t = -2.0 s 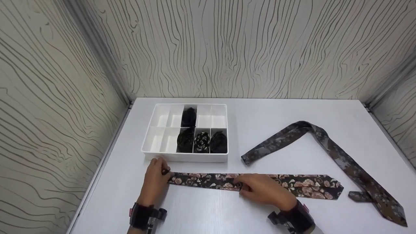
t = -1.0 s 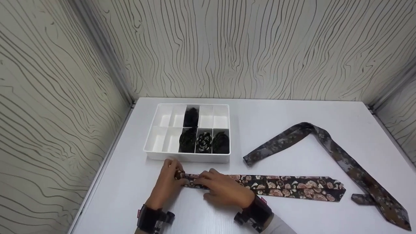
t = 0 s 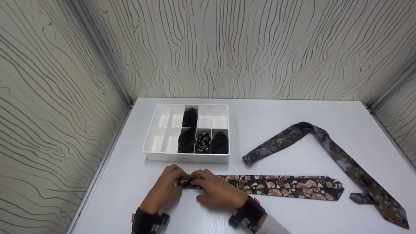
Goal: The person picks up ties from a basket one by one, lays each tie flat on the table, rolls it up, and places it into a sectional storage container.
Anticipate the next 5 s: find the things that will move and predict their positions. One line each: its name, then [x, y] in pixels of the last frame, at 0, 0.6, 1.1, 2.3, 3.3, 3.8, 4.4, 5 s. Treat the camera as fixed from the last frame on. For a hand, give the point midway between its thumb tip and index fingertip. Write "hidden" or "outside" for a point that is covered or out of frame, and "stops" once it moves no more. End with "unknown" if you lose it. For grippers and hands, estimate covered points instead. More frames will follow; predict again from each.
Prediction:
left hand: [187, 187] [193, 189] [202, 189] [211, 192] [216, 193] [220, 194] stops
right hand: [198, 195] [197, 189] [200, 189] [210, 190] [217, 192] [218, 193] [222, 193] [223, 193]

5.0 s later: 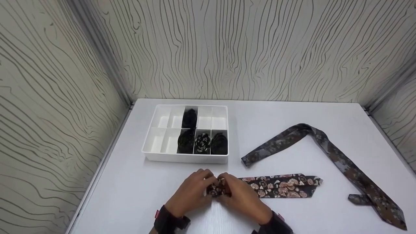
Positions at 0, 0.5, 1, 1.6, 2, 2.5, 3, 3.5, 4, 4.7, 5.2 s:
black tie with pink floral pattern: [264, 187] [263, 186] [263, 185] [263, 184] [262, 184] [261, 182] [227, 185] [227, 186] [227, 186] [229, 188] [231, 186]
left hand: [221, 195] [222, 194] [224, 192] [225, 192] [227, 194] [229, 192] [229, 194] [233, 194] [230, 194] [233, 197] [235, 195]
right hand: [223, 194] [225, 193] [226, 191] [225, 192] [225, 194] [228, 193] [228, 193] [230, 193] [229, 193] [232, 196] [241, 190]

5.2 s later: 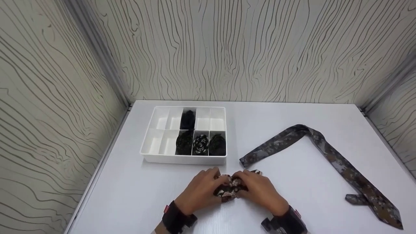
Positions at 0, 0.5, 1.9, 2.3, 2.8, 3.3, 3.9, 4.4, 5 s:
black tie with pink floral pattern: [229, 187] [230, 187] [230, 188] [229, 186] [230, 186] [232, 187] [229, 183] [226, 181] [224, 173]
left hand: [233, 196] [235, 196] [232, 192] [233, 192] [237, 193] [238, 192] [231, 183] [233, 179] [230, 174]
right hand: [239, 191] [234, 193] [236, 194] [236, 190] [236, 189] [238, 190] [242, 189] [236, 186] [235, 175]

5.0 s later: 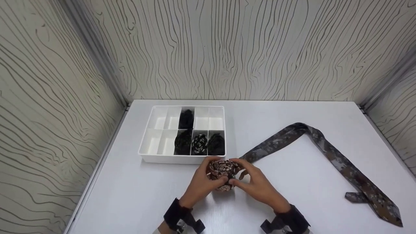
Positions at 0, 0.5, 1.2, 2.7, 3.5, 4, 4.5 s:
black tie with pink floral pattern: [223, 172] [212, 154] [200, 119] [203, 113] [204, 116] [204, 112] [201, 119]
gray and brown patterned tie: [316, 135] [316, 135] [316, 135] [316, 135] [316, 135] [316, 134] [306, 140]
left hand: [230, 173] [219, 156] [206, 119] [208, 118] [209, 122] [216, 126] [239, 174]
right hand: [235, 175] [236, 159] [228, 156] [228, 160] [230, 160] [247, 168] [241, 175]

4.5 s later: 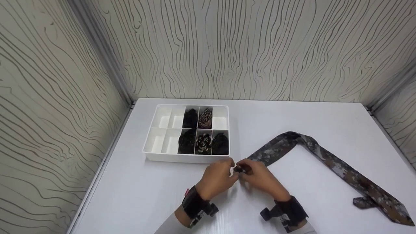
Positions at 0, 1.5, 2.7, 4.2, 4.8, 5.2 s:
gray and brown patterned tie: [311, 142] [278, 165] [264, 174] [262, 177] [261, 178] [264, 179]
left hand: [243, 174] [195, 173] [162, 167] [159, 169] [167, 168] [173, 171]
right hand: [244, 175] [314, 172] [354, 176] [330, 177] [295, 186] [297, 188]

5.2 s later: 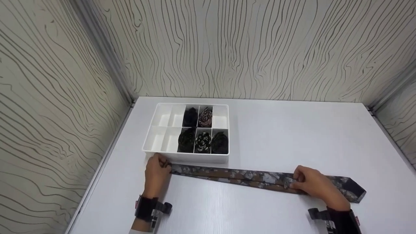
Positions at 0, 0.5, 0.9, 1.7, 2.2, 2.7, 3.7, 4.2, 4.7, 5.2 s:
gray and brown patterned tie: [263, 179] [264, 179] [251, 178] [270, 180] [271, 181] [273, 181] [274, 182] [275, 183] [271, 183] [271, 184]
left hand: [173, 170] [178, 170] [184, 172] [192, 178] [197, 181] [197, 180] [205, 184] [211, 186] [214, 188] [215, 190]
right hand: [296, 187] [287, 184] [260, 183] [223, 181] [204, 186] [204, 188] [208, 186] [212, 186] [215, 190] [217, 192]

